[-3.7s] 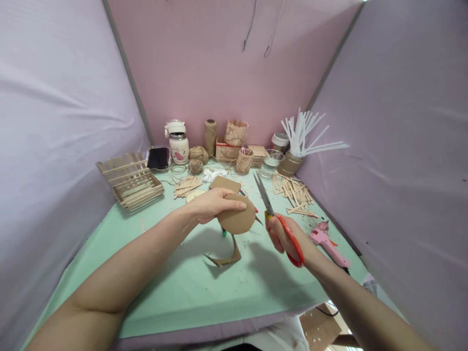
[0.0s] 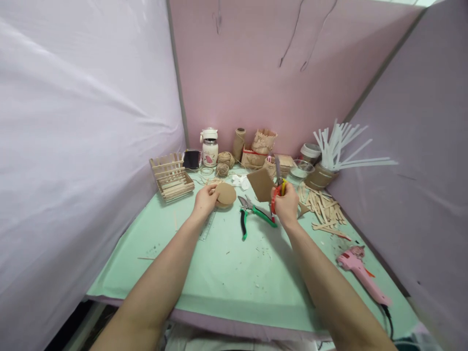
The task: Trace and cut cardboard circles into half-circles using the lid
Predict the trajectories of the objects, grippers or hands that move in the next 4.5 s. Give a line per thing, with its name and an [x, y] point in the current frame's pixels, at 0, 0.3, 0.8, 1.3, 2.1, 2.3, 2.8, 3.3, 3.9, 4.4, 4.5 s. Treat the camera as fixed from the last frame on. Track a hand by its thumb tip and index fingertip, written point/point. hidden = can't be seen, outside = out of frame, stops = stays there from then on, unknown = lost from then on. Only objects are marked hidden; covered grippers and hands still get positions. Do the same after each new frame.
red and yellow handled scissors: [279, 188] [290, 201] [274, 211] [287, 204] [264, 213] [258, 215] [261, 216] [262, 217] [264, 216] [258, 217] [257, 217]
square brown cardboard piece: [261, 184] [263, 199] [253, 226] [232, 180] [243, 188] [244, 189] [245, 191] [245, 192] [245, 191] [239, 191] [237, 192]
left hand: [222, 194]/[220, 187] [230, 192]/[226, 185] [245, 203]/[243, 211] [226, 185]/[225, 179] [238, 195]/[236, 190] [242, 196]/[240, 192] [244, 199]/[244, 197] [244, 199]/[243, 196] [243, 197]/[242, 195] [239, 193]/[236, 188] [240, 193]/[235, 187]
right hand: [272, 190]/[275, 190] [274, 199]/[281, 204] [262, 220]/[271, 219] [278, 198]/[271, 209] unknown

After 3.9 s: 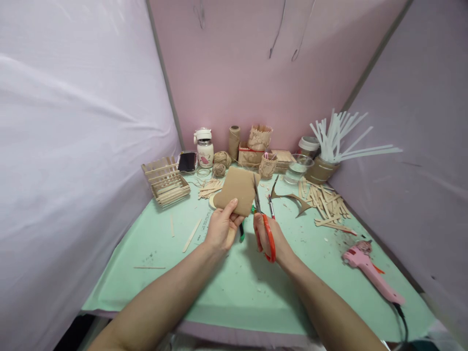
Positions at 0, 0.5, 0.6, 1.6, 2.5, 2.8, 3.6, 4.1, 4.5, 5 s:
left hand: [238, 198]/[238, 195] [234, 194]/[230, 189] [234, 194]/[229, 188] [241, 198]/[233, 189] [242, 198]/[237, 191] [242, 198]/[236, 188] [238, 197]/[234, 186] [238, 198]/[234, 185] [239, 199]/[232, 182] unknown
right hand: [255, 211]/[257, 234] [249, 215]/[251, 236] [248, 216]/[251, 235] [253, 215]/[254, 233] [258, 217]/[249, 229] [258, 215]/[253, 232] [259, 214]/[255, 232] [263, 216]/[248, 230] [260, 217]/[249, 229] [258, 220]/[252, 232]

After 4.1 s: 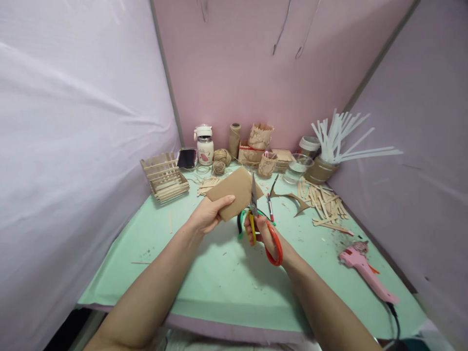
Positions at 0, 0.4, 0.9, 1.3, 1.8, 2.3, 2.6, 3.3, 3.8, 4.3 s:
right hand: [262, 214]/[246, 228] [259, 216]/[248, 227] [257, 218]/[251, 231] [254, 213]/[257, 234] [256, 215]/[252, 230] [264, 216]/[246, 226] [261, 219]/[252, 228] [265, 223]/[252, 232] [254, 222]/[262, 236] [254, 213]/[259, 230]

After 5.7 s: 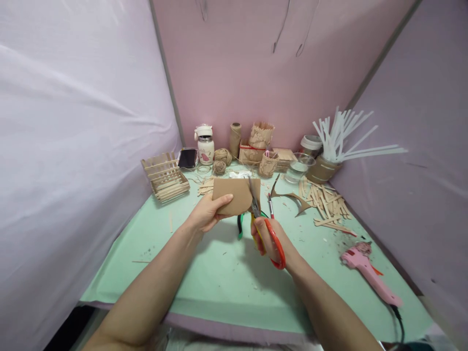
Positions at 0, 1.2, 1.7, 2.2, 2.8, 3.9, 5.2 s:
left hand: [235, 194]/[234, 189] [233, 201]/[234, 195] [232, 202]/[233, 196] [230, 204]/[232, 199] [232, 191]/[232, 189] [240, 199]/[239, 191] [237, 200]/[233, 190]
right hand: [254, 215]/[254, 235] [261, 221]/[254, 232] [262, 221]/[253, 240] [261, 223]/[255, 244] [257, 213]/[254, 231] [259, 221]/[250, 232] [256, 220]/[249, 231]

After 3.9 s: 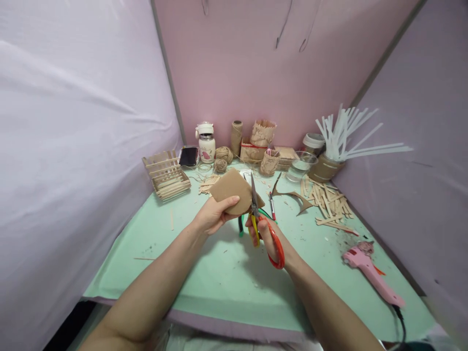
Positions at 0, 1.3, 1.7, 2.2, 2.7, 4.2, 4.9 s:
square brown cardboard piece: [235, 192] [233, 192] [232, 196] [233, 197] [234, 199] [233, 203] [231, 204]
right hand: [260, 219]/[251, 230] [258, 219]/[250, 229] [254, 221]/[256, 232] [257, 223]/[256, 235] [252, 223]/[262, 240] [256, 231]/[252, 239] [250, 227]/[263, 246]

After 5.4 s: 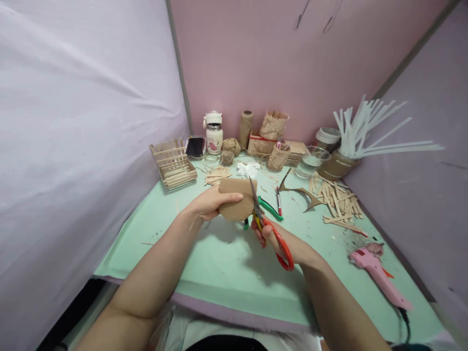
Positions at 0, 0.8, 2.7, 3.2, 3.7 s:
left hand: [244, 197]/[248, 190] [241, 197]/[247, 190] [243, 202]/[248, 197] [253, 196]/[255, 195] [252, 185]/[251, 190]
right hand: [265, 224]/[262, 239] [258, 224]/[264, 237] [260, 222]/[261, 234] [265, 213]/[271, 229] [260, 212]/[271, 226]

